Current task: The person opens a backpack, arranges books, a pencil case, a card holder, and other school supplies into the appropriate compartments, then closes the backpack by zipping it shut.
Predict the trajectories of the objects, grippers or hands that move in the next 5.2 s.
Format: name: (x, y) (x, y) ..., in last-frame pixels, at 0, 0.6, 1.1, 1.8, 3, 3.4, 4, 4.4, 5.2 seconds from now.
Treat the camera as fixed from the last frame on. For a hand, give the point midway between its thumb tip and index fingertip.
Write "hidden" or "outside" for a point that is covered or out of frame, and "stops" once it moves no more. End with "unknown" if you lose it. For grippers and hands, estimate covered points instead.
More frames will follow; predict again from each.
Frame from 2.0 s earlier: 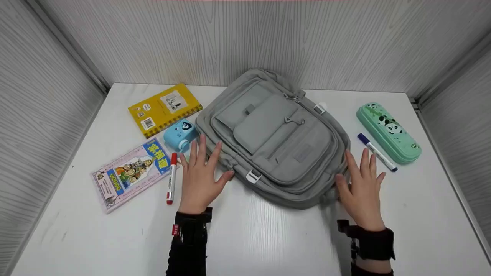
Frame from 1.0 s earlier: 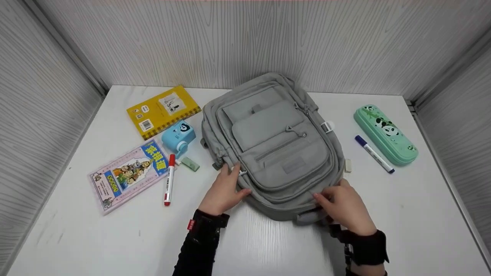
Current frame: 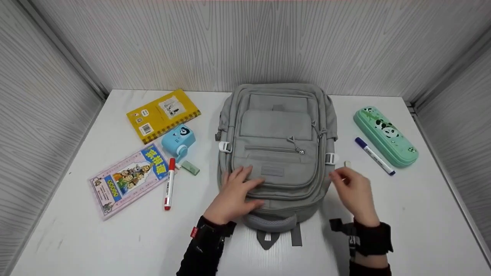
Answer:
left hand: (259, 187) (265, 199) (265, 197) (265, 197) (274, 211) (272, 207) (221, 192) (216, 184) (216, 172)
right hand: (325, 172) (329, 170) (330, 182) (299, 217) (276, 217) (286, 210) (304, 209) (300, 207) (275, 215)

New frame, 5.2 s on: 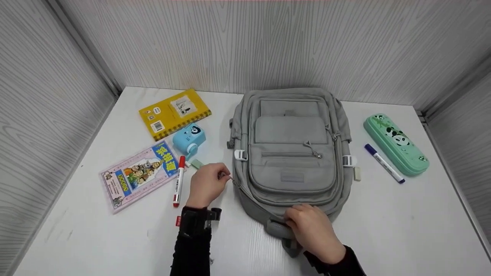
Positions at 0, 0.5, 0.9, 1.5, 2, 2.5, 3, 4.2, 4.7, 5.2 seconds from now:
pink illustrated book: (141, 174) (141, 174) (141, 174) (141, 174) (140, 177) (130, 181) (149, 203) hidden hidden hidden
left hand: (226, 171) (220, 149) (220, 142) (125, 159) (114, 179) (94, 179) (107, 189) unknown
right hand: (284, 217) (286, 221) (286, 218) (296, 215) (299, 213) (312, 186) (323, 157) (322, 162) (321, 162) (320, 165)

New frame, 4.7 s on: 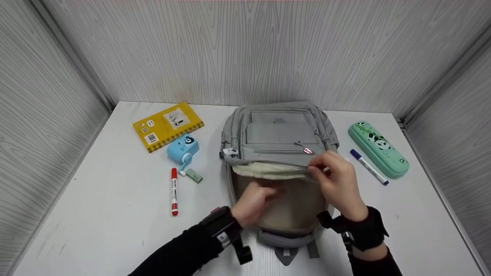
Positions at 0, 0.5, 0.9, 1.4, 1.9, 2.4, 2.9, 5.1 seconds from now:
yellow book: (168, 126) (168, 126) (168, 125) (162, 132) (151, 144) (139, 149) (109, 132) hidden
right hand: (308, 164) (307, 167) (305, 169) (306, 170) (306, 172) (307, 172) (308, 167) (306, 190)

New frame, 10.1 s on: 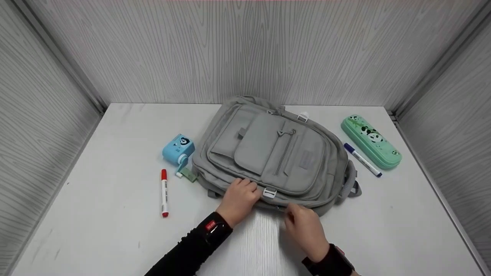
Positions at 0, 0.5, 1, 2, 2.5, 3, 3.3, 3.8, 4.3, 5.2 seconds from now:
left hand: (252, 189) (241, 185) (257, 191) (293, 223) (271, 226) (238, 206) (214, 187) (248, 199) (278, 213) (275, 213)
right hand: (287, 212) (335, 208) (329, 209) (336, 191) (355, 181) (340, 212) (307, 229) (288, 235) (299, 223) (323, 174)

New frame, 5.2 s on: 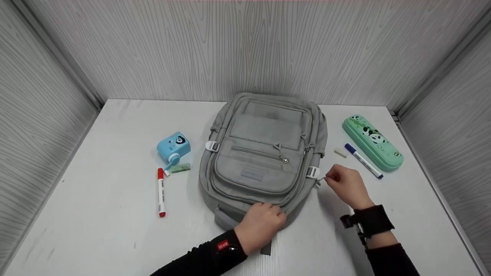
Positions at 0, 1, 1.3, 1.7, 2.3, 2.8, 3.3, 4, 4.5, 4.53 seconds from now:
left hand: (273, 214) (272, 215) (271, 214) (264, 214) (257, 215) (255, 213) (254, 213) (258, 210) stops
right hand: (323, 175) (326, 152) (325, 158) (321, 164) (319, 153) (305, 139) (301, 141) (301, 158) (287, 191) (285, 193)

